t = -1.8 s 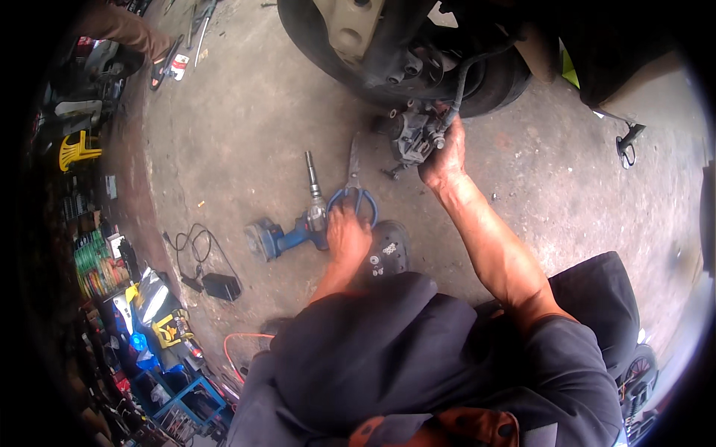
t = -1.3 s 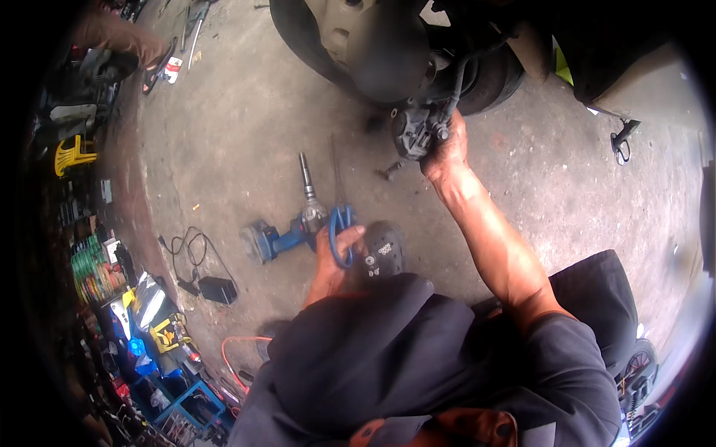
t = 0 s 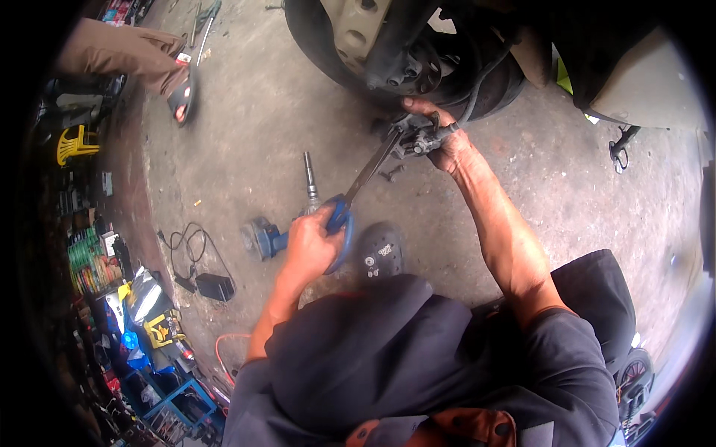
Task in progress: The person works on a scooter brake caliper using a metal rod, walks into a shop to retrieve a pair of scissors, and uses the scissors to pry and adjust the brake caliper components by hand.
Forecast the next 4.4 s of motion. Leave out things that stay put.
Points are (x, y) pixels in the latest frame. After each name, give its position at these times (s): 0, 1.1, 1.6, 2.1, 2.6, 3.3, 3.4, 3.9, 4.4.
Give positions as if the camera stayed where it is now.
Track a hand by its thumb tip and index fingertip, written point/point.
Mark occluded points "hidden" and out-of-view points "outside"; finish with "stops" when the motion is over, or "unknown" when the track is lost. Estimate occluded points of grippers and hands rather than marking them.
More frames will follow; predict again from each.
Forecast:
gray metal brake caliper: (420, 135) (418, 132) (418, 139) (413, 138) (425, 127) (417, 165) (408, 163) (389, 148) (392, 151)
blue-handled scissors: (352, 194) (375, 189) (364, 188) (355, 205) (359, 208) (323, 226) stops
left hand: (344, 229)/(339, 208) (380, 227)/(380, 213) (363, 218)/(357, 200) (358, 232)/(354, 224) (366, 230)/(351, 223) (415, 210)/(370, 139) (420, 209)/(377, 143) (397, 170)/(344, 125) (392, 176)/(353, 128)
right hand: (414, 100)/(403, 102) (419, 102)/(408, 103) (418, 105)/(406, 109) (419, 102)/(406, 107) (468, 101)/(436, 93) (431, 109)/(391, 127) (432, 109)/(389, 125) (432, 143)/(403, 125) (423, 112)/(392, 118)

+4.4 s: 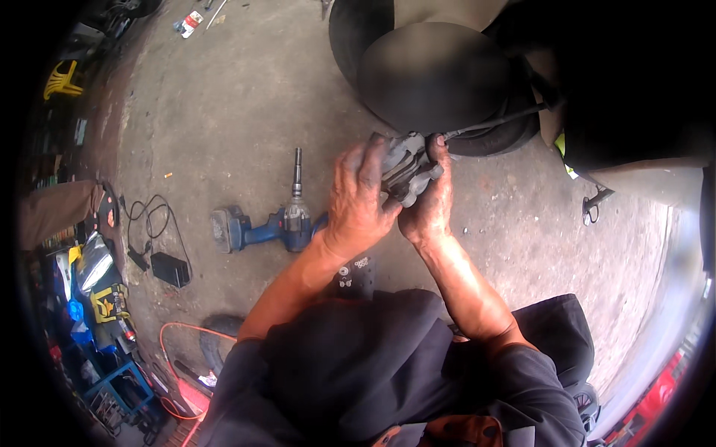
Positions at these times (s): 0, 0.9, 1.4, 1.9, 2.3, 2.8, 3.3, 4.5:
gray metal brake caliper: (406, 169) (407, 168) (412, 159) (409, 164) (412, 164) (413, 164) (424, 160) (489, 144)
blue-handled scissors: (322, 229) (322, 229) (340, 216) (335, 215) (327, 225) (331, 234) (333, 244) (340, 251)
left hand: (396, 192)/(382, 138) (385, 180)/(372, 151) (338, 247)/(325, 227) (336, 246)/(321, 234) (332, 253)/(326, 246) (330, 263)/(327, 250) (327, 274)/(314, 259) (262, 397)/(255, 386)
right hand: (445, 140)/(412, 138) (439, 140)/(406, 140) (471, 131)/(415, 118) (458, 131)/(405, 127) (454, 128)/(403, 129) (456, 124)/(413, 123) (458, 121)/(426, 123) (481, 222)/(487, 215)

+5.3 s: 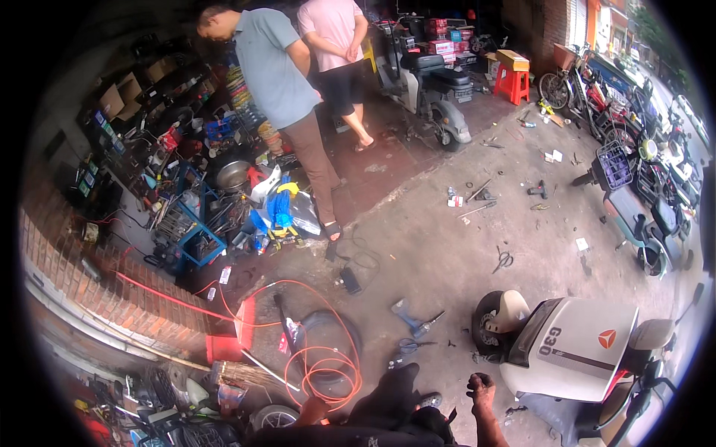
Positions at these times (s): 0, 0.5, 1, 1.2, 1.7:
left hand: (327, 410)/(323, 408) (313, 382)/(312, 381) (305, 314)/(305, 318) (313, 325)/(311, 329) (340, 303)/(335, 309)
right hand: (474, 377)/(474, 376) (463, 349)/(466, 349) (470, 396)/(468, 400) (470, 383)/(468, 388) (501, 253)/(501, 259)

